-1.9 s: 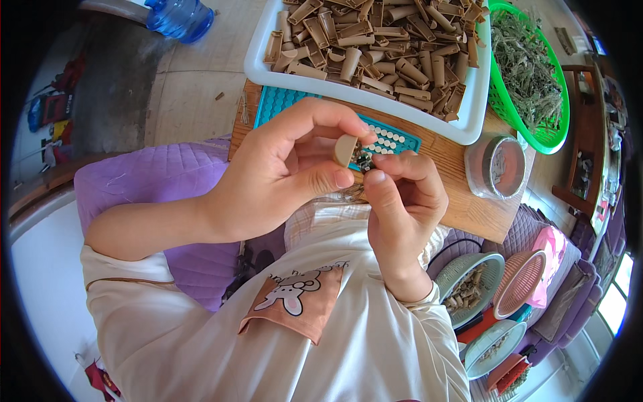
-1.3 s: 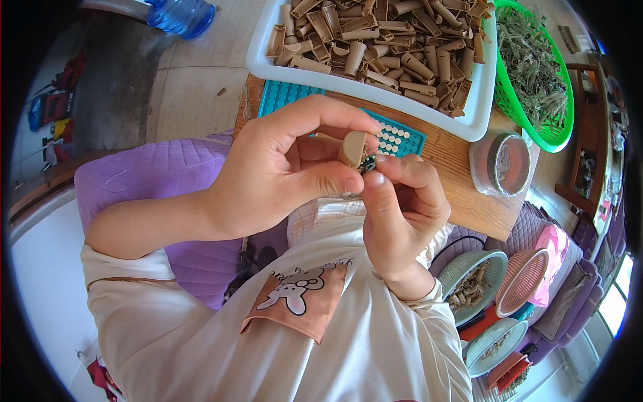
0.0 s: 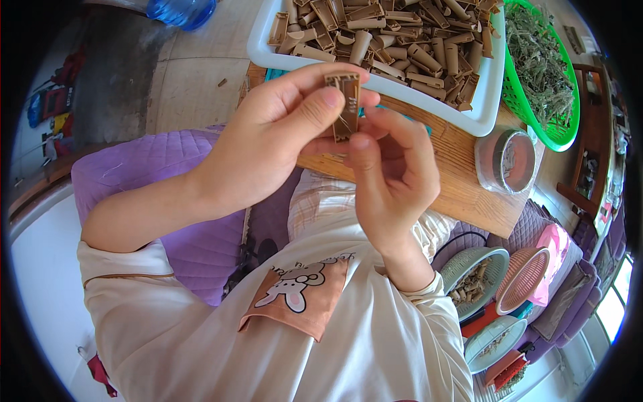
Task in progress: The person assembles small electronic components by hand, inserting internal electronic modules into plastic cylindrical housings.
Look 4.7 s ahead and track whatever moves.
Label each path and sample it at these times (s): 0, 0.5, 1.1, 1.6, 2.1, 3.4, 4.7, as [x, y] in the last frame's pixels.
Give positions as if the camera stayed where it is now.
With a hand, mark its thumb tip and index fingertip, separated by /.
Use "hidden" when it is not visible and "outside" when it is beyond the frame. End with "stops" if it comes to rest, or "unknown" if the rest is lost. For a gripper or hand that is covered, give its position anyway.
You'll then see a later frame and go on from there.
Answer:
brown plastic half shell: [345, 103] [347, 132] [345, 97] [341, 99] [360, 131] [350, 168] [360, 181]
LED module with wire string: [349, 105] [355, 110] [346, 98] [343, 93] [348, 139] [353, 159] [354, 178]
left hand: [332, 78]/[358, 73] [368, 121]/[377, 117] [345, 87]/[359, 66] [332, 71]/[359, 61] [353, 152]/[360, 114] [356, 175]/[368, 153] [353, 193]/[371, 176]
right hand: [348, 140]/[364, 123] [366, 141]/[372, 132] [354, 143]/[374, 133] [344, 133]/[367, 97] [335, 147]/[358, 114] [361, 171]/[368, 163] [375, 186]/[390, 182]

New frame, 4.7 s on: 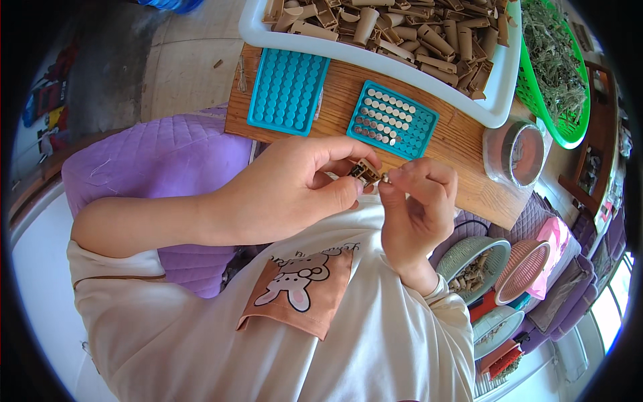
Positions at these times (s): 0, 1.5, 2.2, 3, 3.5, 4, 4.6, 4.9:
brown plastic half shell: [366, 173] [357, 178] [355, 180] [366, 191] [360, 176] [355, 125] [368, 92] [364, 94]
LED module with wire string: [359, 170] [353, 172] [353, 179] [359, 190] [357, 171] [357, 109] [372, 104] [373, 107]
brown plastic half shell: hidden hidden hidden hidden [473, 41] [434, 132] [415, 115] [393, 102]
silver button battery: hidden [400, 135] [361, 185] hidden hidden hidden hidden hidden
left hand: [357, 187]/[377, 167] [355, 187]/[370, 180] [345, 193]/[359, 172] [356, 211]/[374, 196] [369, 188]/[375, 183] [354, 108]/[377, 94] [369, 117]/[381, 78] [371, 125]/[378, 70]
right hand: [381, 177]/[398, 175] [405, 144]/[407, 137] [362, 193]/[373, 184] [438, 50]/[449, 40] [462, 53]/[470, 55] [438, 153]/[453, 127] [404, 156]/[412, 118] [375, 148]/[390, 111]

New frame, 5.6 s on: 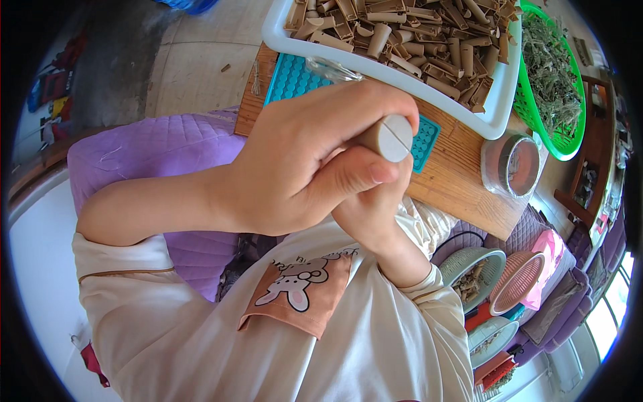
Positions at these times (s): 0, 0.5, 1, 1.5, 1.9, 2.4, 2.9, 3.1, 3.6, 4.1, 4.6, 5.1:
brown plastic half shell: [389, 142] [373, 147] [384, 147] [365, 155] [363, 152] [364, 149] [366, 154] [362, 155] [367, 148] [394, 147] [407, 224] [441, 208]
LED module with wire string: [334, 70] [335, 113] [337, 150] [337, 180] [344, 184] [317, 207] [315, 209] [314, 210] [314, 204] [375, 184] [458, 158] [474, 170]
brown plastic half shell: [400, 132] [380, 135] [390, 144] [372, 158] [371, 154] [371, 150] [375, 156] [371, 156] [374, 149] [398, 139] [411, 217] [445, 205]
small white pull tab: hidden hidden hidden [514, 155] [539, 169] [390, 127] [389, 136] [383, 137] [384, 129] [396, 139] hidden hidden
left hand: [401, 192]/[395, 115] [391, 192]/[391, 128] [385, 150]/[394, 145] [375, 144]/[382, 143] [367, 127]/[381, 140] [364, 115]/[383, 141] [368, 125]/[382, 148] [366, 123]/[381, 146] [374, 117]/[386, 137] [379, 173]/[386, 125] [371, 284]/[407, 162] [355, 252]/[400, 177]
right hand: [314, 147]/[331, 129] [321, 176]/[331, 157] [522, 163]/[521, 154] [520, 156]/[521, 152] [533, 162]/[531, 161] [399, 132]/[398, 124] [390, 139]/[389, 136] [385, 140]/[385, 135] [389, 130]/[387, 127] [456, 168]/[400, 160] [411, 243]/[383, 188] [459, 209]/[443, 196]

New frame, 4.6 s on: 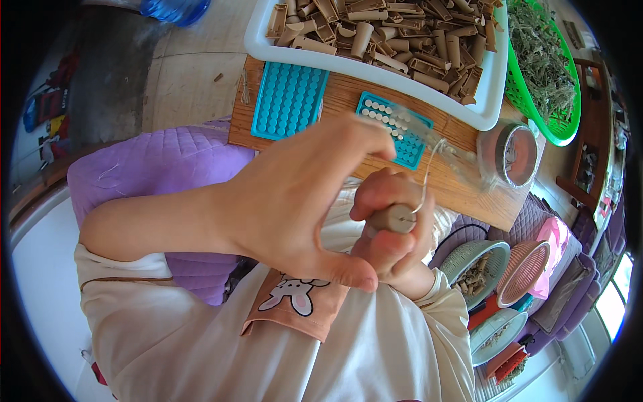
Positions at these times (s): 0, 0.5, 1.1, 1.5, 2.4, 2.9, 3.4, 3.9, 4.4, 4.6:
brown plastic half shell: [394, 221] [436, 203] hidden hidden hidden hidden hidden hidden hidden hidden
LED module with wire string: [442, 151] [467, 161] hidden hidden hidden hidden hidden hidden hidden hidden
brown plastic half shell: [398, 214] [440, 200] hidden hidden hidden hidden hidden hidden hidden hidden
brown plastic half shell: hidden hidden hidden hidden [340, 174] [359, 191] [352, 168] [343, 139] [334, 166] [333, 157]
LED module with wire string: hidden hidden hidden hidden hidden [572, 85] [608, 97] [387, 146] [397, 160] [392, 157]
left hand: [364, 284]/[390, 159] [350, 253]/[389, 175] [289, 192]/[313, 163] [285, 196]/[306, 167] [364, 197]/[390, 131] [351, 203]/[387, 159] [350, 218]/[379, 185] [386, 204]/[373, 117] [366, 165]/[373, 152] [364, 167]/[369, 145]
right hand: [398, 241]/[369, 187] [455, 203]/[438, 191] [502, 257]/[503, 261] [454, 73]/[445, 53] [349, 158]/[338, 159] [573, 79]/[576, 89] unknown

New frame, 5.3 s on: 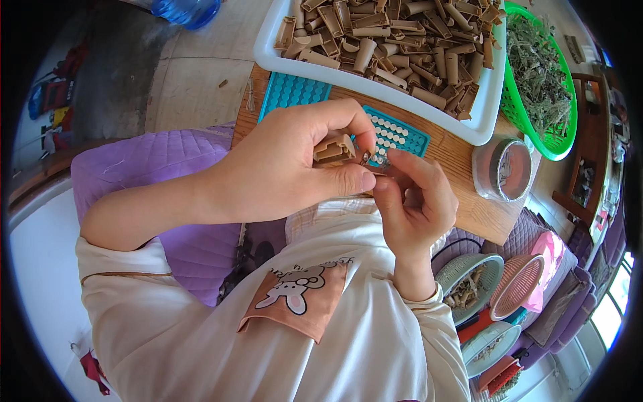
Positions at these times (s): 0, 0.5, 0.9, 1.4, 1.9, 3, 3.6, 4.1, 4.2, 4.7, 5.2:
brown plastic half shell: [334, 150] [332, 114] [358, 111] [365, 141] [369, 132] [346, 99] [356, 137] [350, 174] [350, 179] [352, 187] [352, 185]
LED module with wire string: [378, 163] [380, 166] [385, 156] [380, 157] [375, 151] [342, 89] [348, 146] [351, 160] [352, 163] [355, 172] [355, 171]
silver button battery: hidden hidden hidden hidden hidden hidden hidden hidden [381, 166] [403, 166] hidden
left hand: [370, 186]/[363, 155] [342, 114]/[363, 122] [365, 129]/[375, 108] [370, 185]/[381, 118] [371, 176]/[384, 106] [345, 78]/[360, 61] [352, 157]/[360, 127] [358, 167]/[368, 150] [358, 172]/[369, 157] [359, 186]/[369, 167] [357, 183]/[369, 172]
right hand: [374, 174]/[393, 154] [380, 176]/[399, 158] [380, 168]/[403, 147] [369, 172]/[398, 165] [361, 160]/[387, 150] [360, 140]/[382, 118] [335, 151]/[353, 135] [390, 163]/[407, 159] [389, 165]/[404, 162] [403, 172]/[408, 169] [391, 186]/[407, 178]

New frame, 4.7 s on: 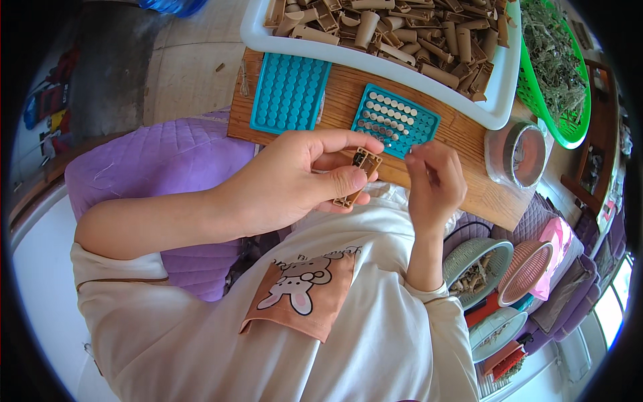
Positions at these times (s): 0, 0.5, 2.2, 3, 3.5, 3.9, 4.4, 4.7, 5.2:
brown plastic half shell: [357, 177] [357, 176] hidden [359, 183] [361, 170] [357, 171] [346, 195] stops
LED module with wire string: [360, 160] [359, 160] hidden [361, 171] [358, 168] [355, 171] stops
silver button battery: hidden hidden hidden [414, 144] [365, 178] hidden hidden hidden hidden
right hand: [413, 157]/[418, 154] [400, 173]/[418, 165] [409, 140]/[421, 135] [417, 150]/[418, 144] [365, 187]/[375, 182] [367, 185]/[374, 180] [369, 179]/[381, 161] [427, 125]/[434, 125] [421, 124]/[430, 119]

